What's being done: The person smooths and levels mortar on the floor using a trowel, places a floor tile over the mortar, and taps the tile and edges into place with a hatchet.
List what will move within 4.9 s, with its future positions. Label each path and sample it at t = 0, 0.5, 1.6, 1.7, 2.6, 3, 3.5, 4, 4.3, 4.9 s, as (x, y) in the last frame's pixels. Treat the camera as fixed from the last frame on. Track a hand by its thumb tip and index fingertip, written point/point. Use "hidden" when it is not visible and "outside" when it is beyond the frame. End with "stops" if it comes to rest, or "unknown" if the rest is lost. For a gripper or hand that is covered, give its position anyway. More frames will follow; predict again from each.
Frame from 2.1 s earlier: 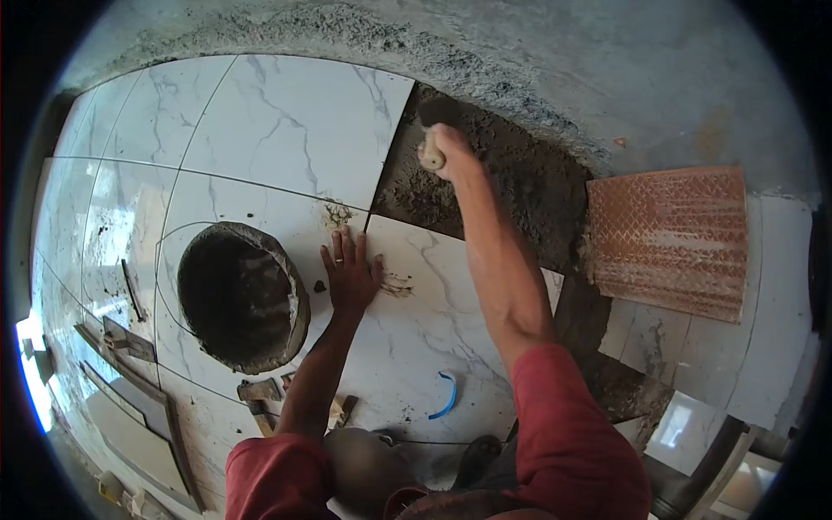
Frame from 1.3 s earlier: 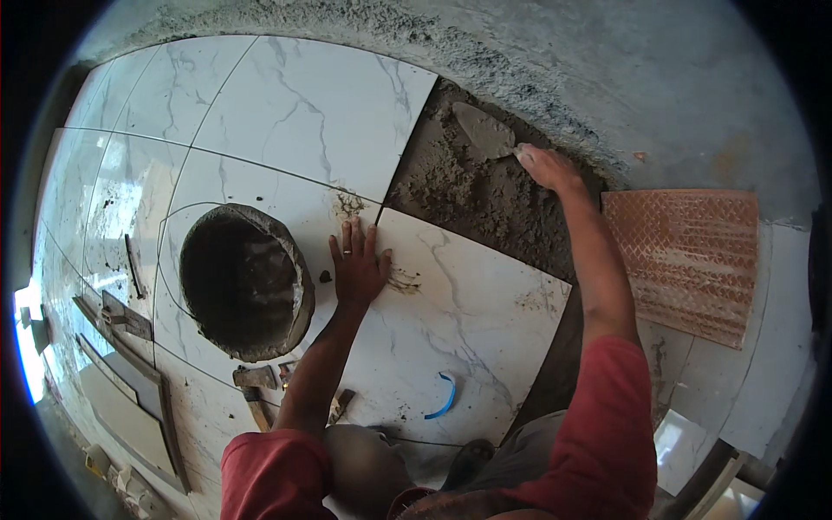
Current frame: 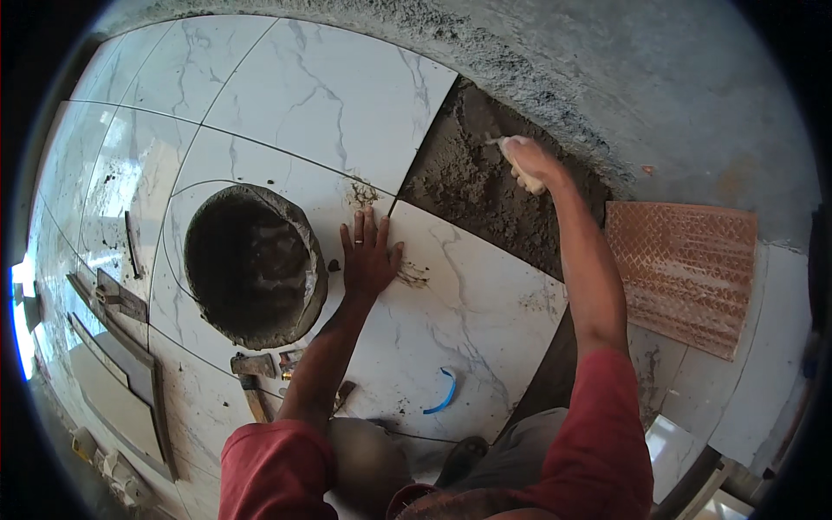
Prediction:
trowel with wooden handle: (490, 135) (513, 136) (487, 174) (487, 193) (474, 213) (434, 205) (479, 172) (487, 194) (543, 238) (530, 216)
right hand: (508, 141)/(507, 153) (527, 165)/(539, 149) (507, 217)/(511, 198) (514, 227)/(516, 210) (480, 235)/(473, 246) (443, 223)/(435, 232) (485, 184)/(475, 195) (503, 208)/(493, 220) (540, 254)/(528, 262) (533, 231)/(521, 240)

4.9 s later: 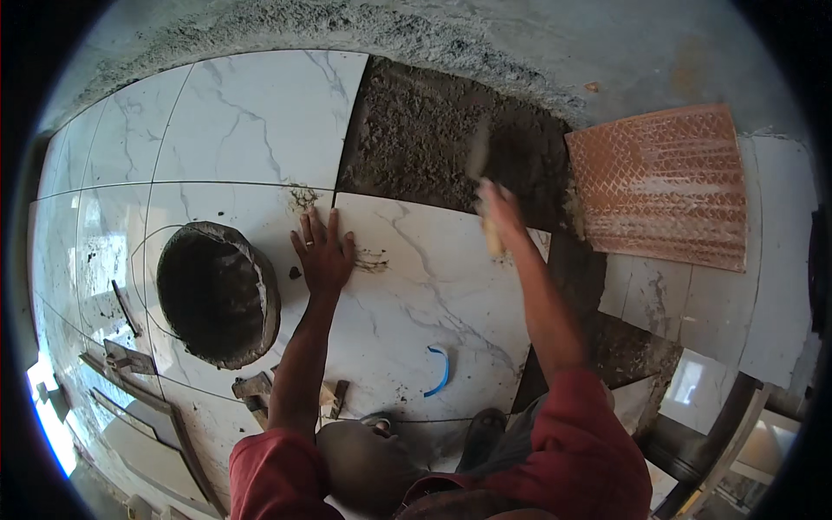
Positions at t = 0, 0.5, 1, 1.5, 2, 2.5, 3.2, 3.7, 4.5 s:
trowel with wooden handle: (480, 166) (490, 158) (456, 164) (490, 180) (506, 169) (495, 123) (458, 137) (453, 155) (459, 142)
right hand: (486, 181)/(479, 193) (494, 174)/(486, 187) (468, 183)/(462, 196) (500, 198)/(493, 206) (514, 185)/(512, 189) (477, 170)/(476, 178) (467, 167)/(472, 173) (467, 177)/(476, 178) (454, 189)/(461, 193)

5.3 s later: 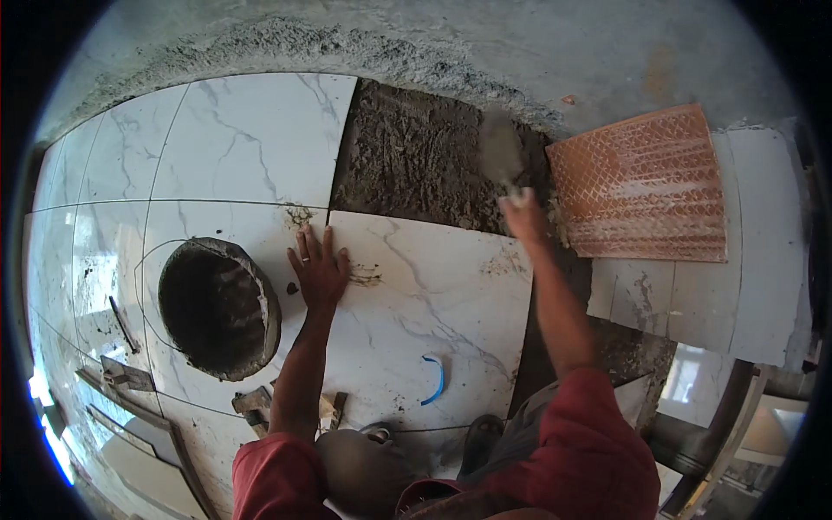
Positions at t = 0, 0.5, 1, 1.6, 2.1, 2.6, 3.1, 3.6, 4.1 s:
trowel with wooden handle: (502, 159) (548, 151) (558, 167) (481, 201) (513, 226) (555, 326) (578, 341) (567, 298) (529, 229)
left hand: (344, 251)/(328, 227) (341, 251)/(325, 227) (340, 252)/(326, 229) (339, 248)/(325, 225) (350, 245)/(337, 221) (333, 242)/(323, 218) (328, 237)/(314, 213) (344, 266)/(325, 235) (357, 367)/(354, 337)
right hand: (505, 200)/(525, 192) (554, 186)/(563, 173) (557, 210)/(563, 196) (467, 201)/(464, 208) (496, 232)/(493, 239) (539, 329)/(536, 333) (574, 353)/(565, 348) (559, 320)/(567, 314) (526, 250)/(517, 254)

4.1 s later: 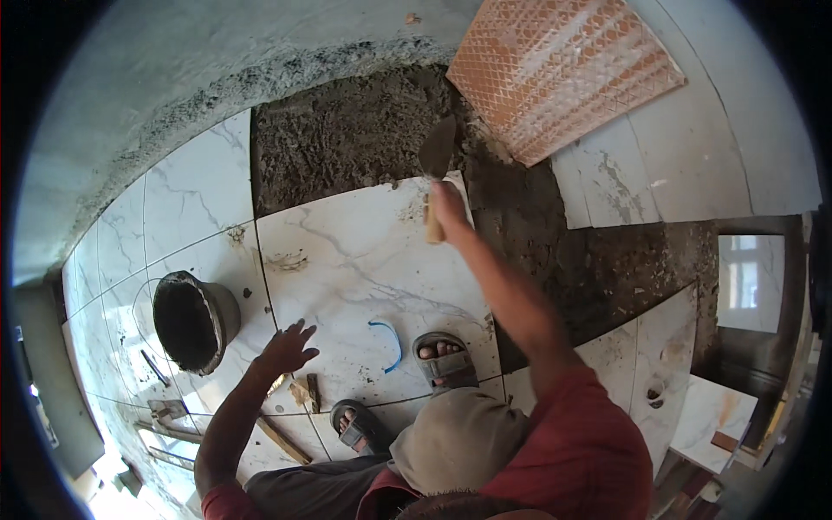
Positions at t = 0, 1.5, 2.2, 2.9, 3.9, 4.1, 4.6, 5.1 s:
trowel with wooden handle: (437, 159) (396, 156) (331, 178) (369, 163) (388, 144) (357, 168) (394, 129) (418, 137)
left hand: (317, 350)/(311, 324) (292, 367)/(272, 318) (300, 358)/(279, 311) stops
right hand: (441, 181)/(438, 188) (412, 161)/(412, 177) (328, 186)/(327, 197) (387, 166)/(382, 185) (384, 160)/(386, 175) (359, 175)/(355, 190) (382, 146)/(375, 163) (412, 148)/(402, 162)

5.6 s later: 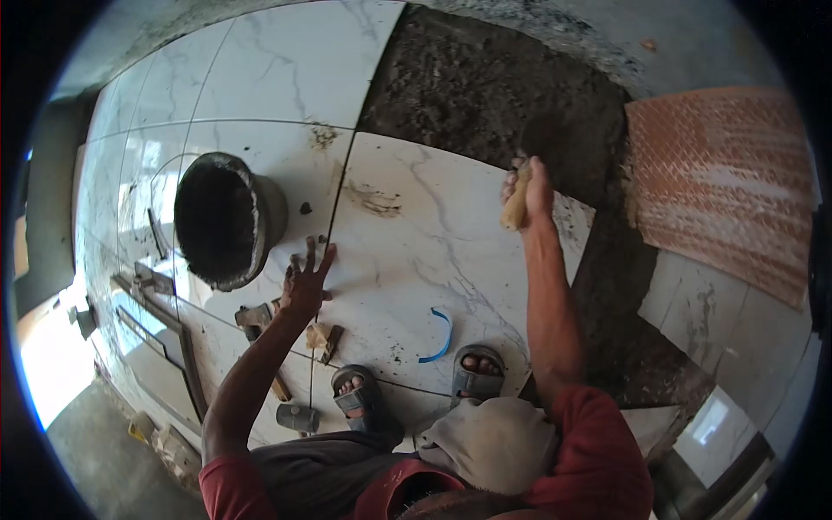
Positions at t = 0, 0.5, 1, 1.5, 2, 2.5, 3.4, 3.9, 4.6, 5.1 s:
trowel with wooden handle: (536, 147) (496, 113) (477, 127) (463, 87) (472, 120) (427, 108) (479, 64) (424, 82) (435, 83) (418, 78)
right hand: (521, 150)/(501, 159) (490, 122)/(474, 136) (513, 137)/(518, 129) (486, 87)/(496, 104) (509, 126)/(521, 126) (459, 115)/(476, 124) (473, 73)/(464, 93) (435, 91)/(441, 115) (469, 74)/(478, 71) (438, 84)/(458, 100)

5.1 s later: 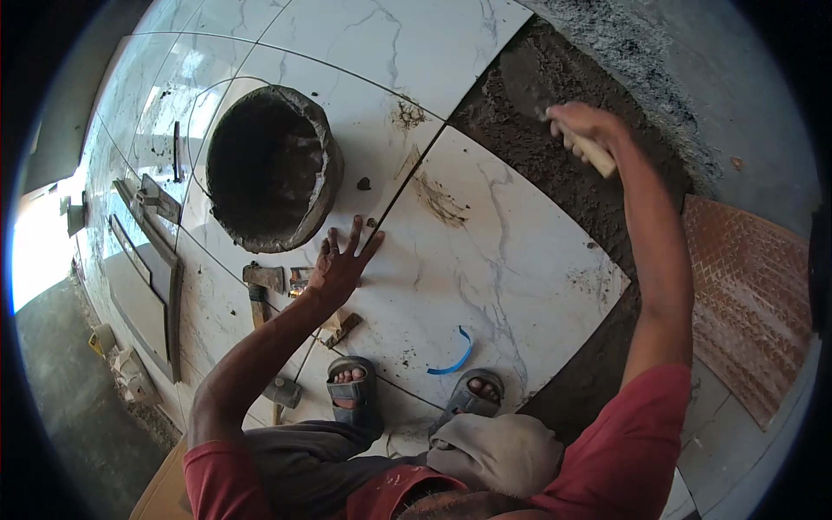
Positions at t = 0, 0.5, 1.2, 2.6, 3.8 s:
trowel with wooden handle: (532, 95) (514, 149) (551, 124) (532, 145) (628, 240)
right hand: (550, 112)/(560, 134) (550, 162)/(557, 166) (576, 146)/(580, 154) (567, 164)/(581, 178) (607, 254)/(604, 257)

